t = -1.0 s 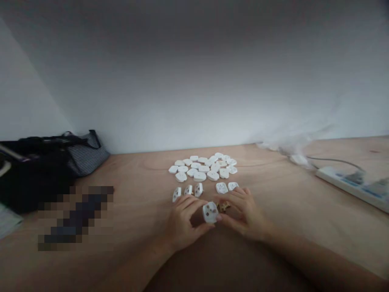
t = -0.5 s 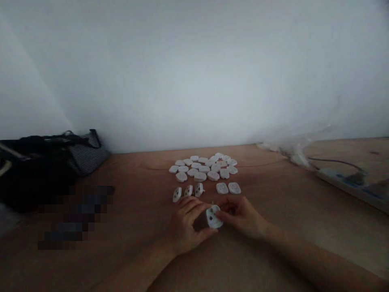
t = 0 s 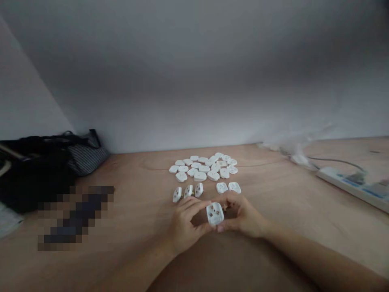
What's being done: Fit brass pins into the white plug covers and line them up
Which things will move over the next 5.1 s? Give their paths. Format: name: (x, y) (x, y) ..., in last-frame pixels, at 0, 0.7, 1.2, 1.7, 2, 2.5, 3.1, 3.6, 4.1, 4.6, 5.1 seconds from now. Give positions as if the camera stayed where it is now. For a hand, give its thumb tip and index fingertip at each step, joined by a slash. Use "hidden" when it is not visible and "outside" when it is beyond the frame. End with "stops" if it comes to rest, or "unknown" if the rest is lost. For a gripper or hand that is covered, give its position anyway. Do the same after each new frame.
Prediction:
white plug cover: (215, 213) (210, 186) stops
white plug cover: (222, 187) (222, 187) (222, 187) (221, 207) (220, 208) (219, 209) (217, 212) (223, 205) (218, 214) (218, 217) (217, 220)
left hand: (217, 226)/(213, 204) (213, 233)/(215, 214) (214, 235)/(221, 214) (210, 224)/(214, 212) (212, 216)/(215, 215) (210, 210)/(210, 214) (214, 214)/(210, 210) (205, 215)/(205, 216) (205, 211)/(208, 210) (209, 214)/(215, 215) (213, 216)/(217, 213)
right hand: (218, 232)/(213, 207) (210, 192)/(208, 182) (221, 191)/(217, 182) (220, 216)/(220, 204) (224, 218)/(218, 200) (222, 222)/(219, 204) (217, 225)/(216, 206) (224, 216)/(222, 198) (220, 230)/(215, 208) (220, 232)/(214, 210) (219, 234)/(212, 212)

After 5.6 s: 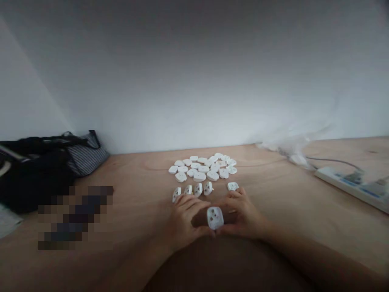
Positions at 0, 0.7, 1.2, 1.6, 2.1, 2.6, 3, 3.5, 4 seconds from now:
white plug cover: (215, 217) (212, 218) (211, 217) (212, 217) (211, 215) (214, 218) (214, 216) (224, 187) (218, 187)
left hand: (218, 239)/(212, 207) (214, 232)/(212, 208) (214, 230)/(211, 208) (215, 231)/(212, 208) (214, 226)/(211, 205) (218, 233)/(215, 208) (217, 231)/(213, 206) (215, 229)/(216, 220) (213, 231)/(222, 217)
right hand: (217, 235)/(213, 209) (234, 211)/(236, 212) (223, 214)/(221, 216) (223, 218)/(219, 222) (220, 228)/(210, 214) (216, 213)/(215, 213) (216, 235)/(212, 209) (225, 193)/(223, 182) (224, 192)/(224, 176)

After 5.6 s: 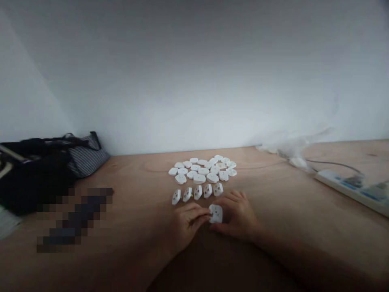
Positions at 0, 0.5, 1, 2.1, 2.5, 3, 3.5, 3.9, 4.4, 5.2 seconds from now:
white plug cover: (216, 214) (215, 215) (220, 210) (216, 216) (214, 220) (214, 222) (214, 218) (213, 220) (208, 213) (211, 217)
left hand: (209, 216)/(212, 213) (211, 219)/(212, 210) (208, 220)/(209, 219) (206, 212)/(210, 209) (211, 217)/(213, 213) (213, 221)/(215, 207) (216, 243)/(213, 204) (215, 237)/(213, 210) (210, 225)/(207, 203) (214, 231)/(212, 209)
right hand: (212, 227)/(214, 208) (212, 228)/(212, 209) (218, 221)/(218, 202) (215, 234)/(213, 210) (214, 236)/(214, 209) (213, 236)/(212, 208) (214, 236)/(214, 200) (216, 249)/(214, 200) (217, 221)/(219, 221) (223, 216)/(216, 220)

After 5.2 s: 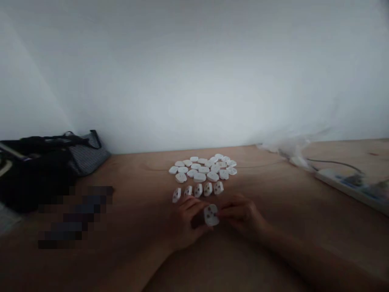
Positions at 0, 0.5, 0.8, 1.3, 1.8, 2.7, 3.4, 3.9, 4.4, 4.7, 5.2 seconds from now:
white plug cover: (211, 215) (211, 214) (210, 214) (211, 214) (211, 215) (215, 216) (223, 197) (228, 186) stops
left hand: (215, 229)/(212, 207) (214, 228)/(211, 206) (213, 227)/(210, 206) (214, 228)/(211, 206) (215, 228)/(213, 208) (218, 231)/(214, 206) (218, 246)/(221, 214) (213, 243)/(218, 215) (204, 246)/(212, 216) (204, 245)/(211, 218) (179, 201)/(186, 188)
right hand: (223, 214)/(217, 219) (221, 224)/(217, 206) (228, 240)/(226, 228) (227, 213)/(220, 216) (219, 214)/(218, 215) (218, 236)/(213, 206) unknown

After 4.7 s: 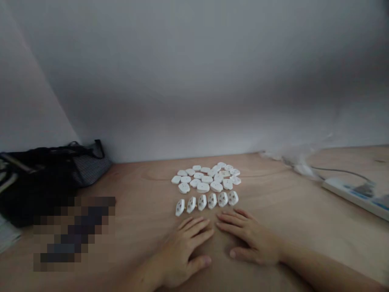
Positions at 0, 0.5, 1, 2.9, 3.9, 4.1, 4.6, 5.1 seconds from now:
white plug cover: (180, 207) (181, 208) (195, 226) (181, 211) (186, 210) stops
white plug cover: (191, 204) (191, 204) (191, 204) (191, 204) (218, 222) (217, 222) (193, 198) (187, 192)
left hand: (211, 264)/(218, 234) (184, 214)/(190, 200) (197, 234)/(197, 216) (184, 219)/(189, 197) (221, 233)/(218, 216) (221, 233)/(220, 215) (196, 208)/(193, 188) (192, 201)/(192, 186)
right hand: (234, 262)/(217, 225) (234, 262)/(217, 225) (234, 263)/(217, 226) (236, 254)/(221, 217) (236, 252)/(223, 212) stops

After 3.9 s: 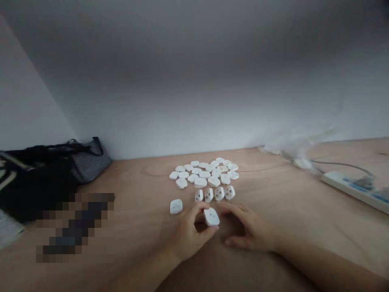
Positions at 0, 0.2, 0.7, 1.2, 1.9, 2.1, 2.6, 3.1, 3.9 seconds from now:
white plug cover: (211, 217) (211, 216) (188, 193) (182, 187) (187, 214) (188, 217) (189, 217) (188, 203) (189, 202)
left hand: (214, 227)/(212, 211) (215, 227)/(214, 209) (191, 203)/(188, 184) (187, 196)/(187, 182) (189, 224)/(192, 203) (190, 226)/(193, 204) (189, 228)/(190, 202) (187, 215)/(189, 191) (195, 209)/(198, 188)

